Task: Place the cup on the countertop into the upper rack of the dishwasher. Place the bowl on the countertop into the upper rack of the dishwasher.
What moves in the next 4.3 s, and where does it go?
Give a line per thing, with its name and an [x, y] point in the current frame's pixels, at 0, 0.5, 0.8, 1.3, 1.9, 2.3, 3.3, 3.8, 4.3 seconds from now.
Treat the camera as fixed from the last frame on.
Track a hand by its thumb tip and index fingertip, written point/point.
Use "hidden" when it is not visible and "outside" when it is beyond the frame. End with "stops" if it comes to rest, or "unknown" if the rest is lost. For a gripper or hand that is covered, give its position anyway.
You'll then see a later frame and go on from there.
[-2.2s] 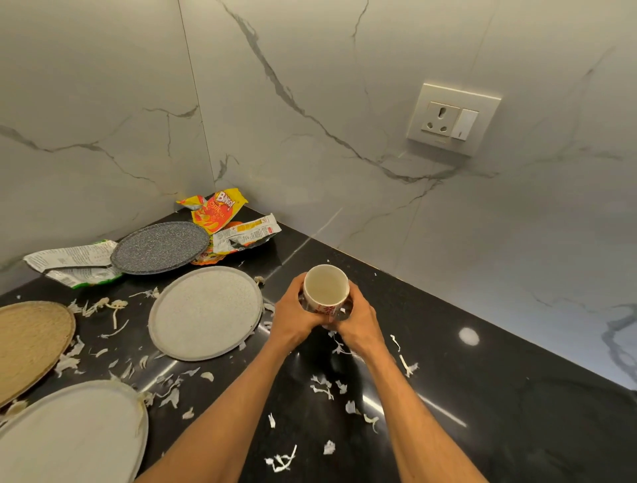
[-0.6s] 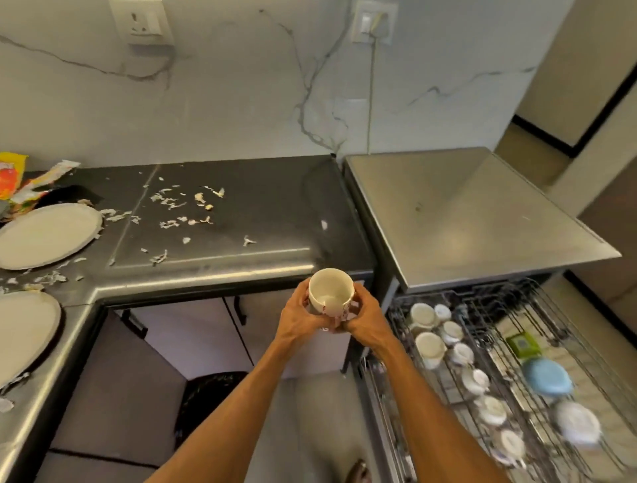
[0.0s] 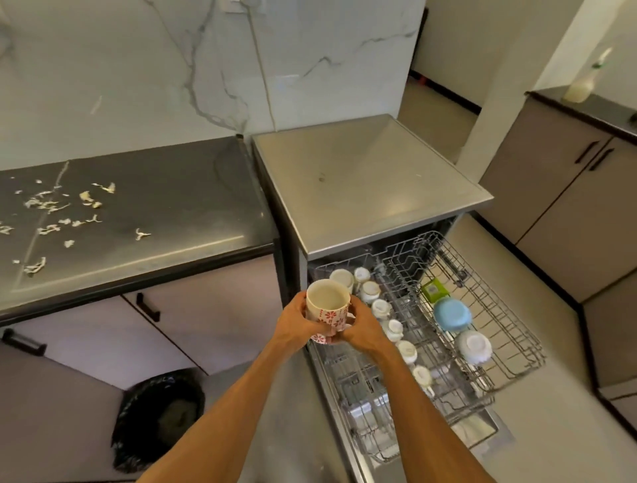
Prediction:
white mug with red flowers: [327, 309] [374, 328] [382, 327] [377, 335] [370, 340] [366, 336] stops
left hand: [339, 333]/[318, 297] [386, 332]/[358, 313] [389, 324]/[378, 321] [385, 330]/[368, 332] [383, 336]/[367, 332] [374, 340]/[361, 330] [383, 367]/[378, 354] [412, 416]/[412, 407] [473, 443]/[469, 429]
right hand: [324, 338]/[334, 297] [372, 343]/[374, 323] [383, 329]/[387, 317] [383, 335]/[381, 329] [380, 338]/[375, 334] [375, 343]/[372, 335] [384, 361]/[385, 357] [420, 403]/[413, 394] [503, 441]/[493, 440]

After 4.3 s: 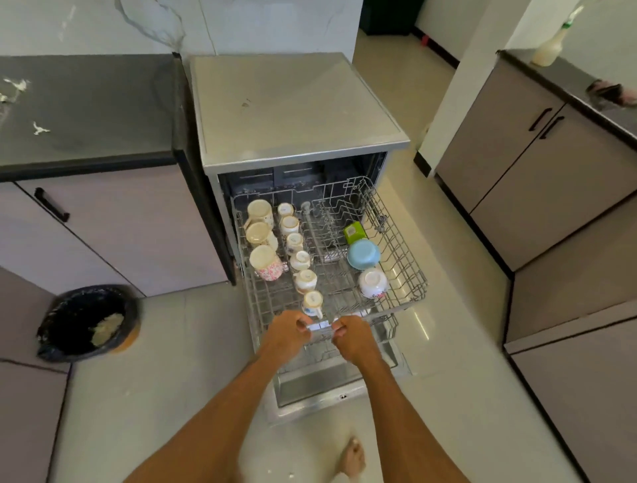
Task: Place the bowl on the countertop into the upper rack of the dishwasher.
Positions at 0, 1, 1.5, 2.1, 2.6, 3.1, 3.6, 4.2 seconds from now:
upper wire dishwasher rack: [326, 257] [329, 259] [326, 249] [315, 218] [306, 200] [303, 192] stops
left hand: [310, 336]/[312, 326] [330, 328]/[331, 328] [325, 318]/[326, 310] [310, 275]/[313, 267] [292, 240]/[301, 230] [289, 221]/[291, 214] [284, 205]/[286, 193] [290, 206]/[290, 197]
right hand: [339, 338]/[332, 338] [368, 321]/[361, 318] [363, 310]/[353, 301] [346, 269]/[340, 263] [337, 243]/[333, 238] [327, 216]/[324, 213] [322, 199]/[318, 195] [317, 198]/[316, 193]

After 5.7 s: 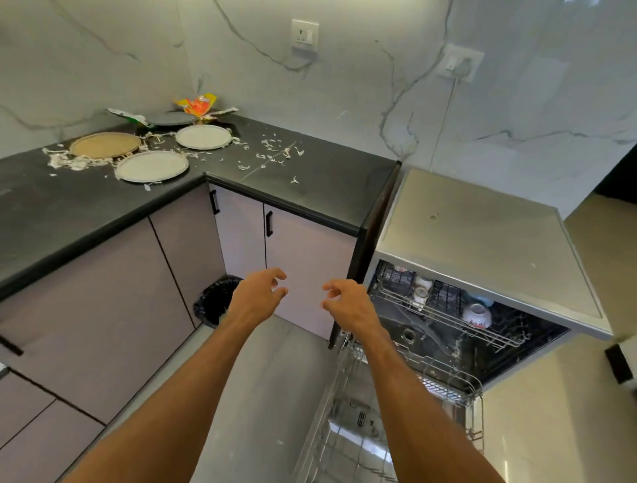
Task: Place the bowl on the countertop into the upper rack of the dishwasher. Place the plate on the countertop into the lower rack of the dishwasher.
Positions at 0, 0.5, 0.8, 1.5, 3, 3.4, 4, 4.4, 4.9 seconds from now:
large off-white plate: [151, 166] [151, 166] [151, 166] [151, 166] [155, 170] [151, 167] [179, 167] [246, 194] [344, 271]
left hand: [284, 287]/[283, 278] [242, 264]/[242, 255] [232, 235]/[231, 227] [181, 194]/[179, 193] [114, 167]/[115, 163] [106, 165]/[107, 160] [142, 165]/[144, 158] [218, 188]/[224, 183] [318, 248]/[324, 243]
right hand: [322, 301]/[324, 287] [272, 272]/[276, 257] [261, 240]/[264, 228] [216, 194]/[217, 188] [184, 155]/[191, 164] [182, 163]/[182, 163] [212, 168]/[211, 167] [278, 202]/[278, 202] [375, 306]/[377, 315]

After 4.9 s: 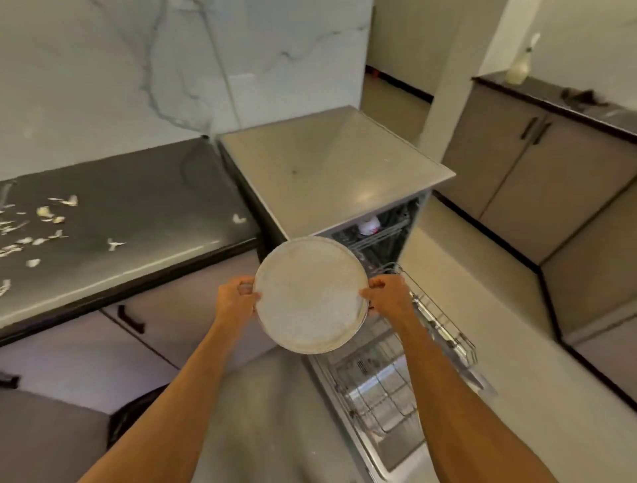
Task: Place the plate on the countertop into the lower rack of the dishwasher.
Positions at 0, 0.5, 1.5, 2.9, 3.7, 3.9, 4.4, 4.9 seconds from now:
large off-white plate: [312, 295] [397, 301] [382, 382] [376, 382] [368, 378] [368, 378] hidden hidden
left hand: [258, 297]/[257, 286] [352, 286]/[352, 278] [360, 354]/[365, 353] [346, 361]/[360, 353] [327, 312]/[333, 300] [278, 293]/[282, 280] [50, 334]/[53, 318] outside
right hand: [365, 297]/[373, 303] [437, 335]/[441, 331] [399, 419]/[404, 415] [398, 424]/[400, 414] [366, 319]/[362, 313] [313, 286]/[310, 279] [108, 300]/[98, 289] outside

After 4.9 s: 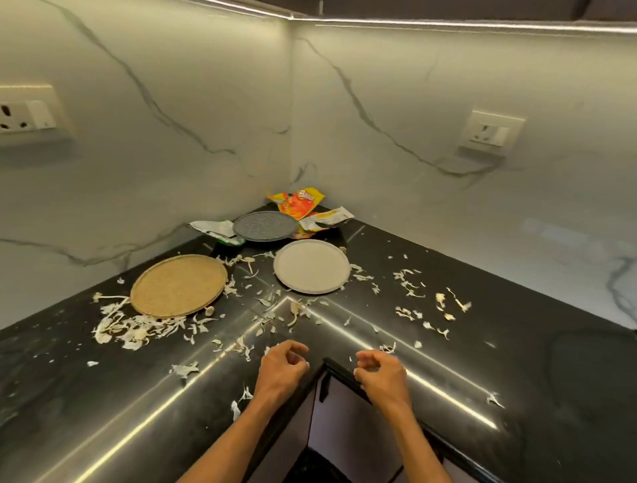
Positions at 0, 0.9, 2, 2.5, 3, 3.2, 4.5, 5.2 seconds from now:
smaller speckled white plate: [312, 266] [314, 262] [325, 259] [359, 287] [447, 393] [516, 479] outside outside
left hand: [306, 366]/[309, 353] [283, 273]/[273, 265] [292, 271]/[284, 253] [316, 285]/[311, 271] [390, 363]/[392, 346] [445, 426]/[449, 405] outside outside
right hand: [357, 374]/[355, 358] [348, 267]/[350, 258] [361, 269]/[359, 257] [396, 305]/[396, 282] [494, 454]/[506, 409] outside outside outside

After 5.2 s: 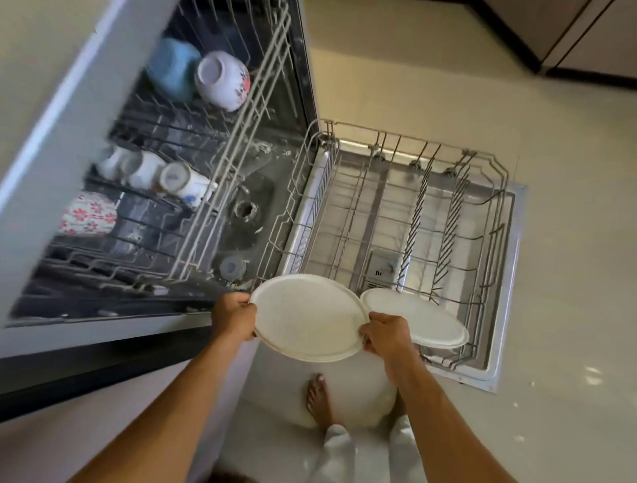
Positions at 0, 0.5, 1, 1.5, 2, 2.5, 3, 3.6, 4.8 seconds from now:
smaller speckled white plate: [309, 318] [306, 302] [303, 291] [310, 279] [300, 283] [300, 283] hidden hidden hidden
left hand: [251, 310]/[261, 301] [256, 292]/[265, 287] [257, 280]/[259, 274] [269, 271]/[265, 262] [267, 283]/[261, 273] [209, 379]/[210, 361] unknown
right hand: [367, 336]/[359, 325] [352, 325]/[346, 314] [342, 310]/[350, 300] [343, 297]/[349, 294] [341, 313]/[338, 308] [316, 349]/[296, 350] unknown

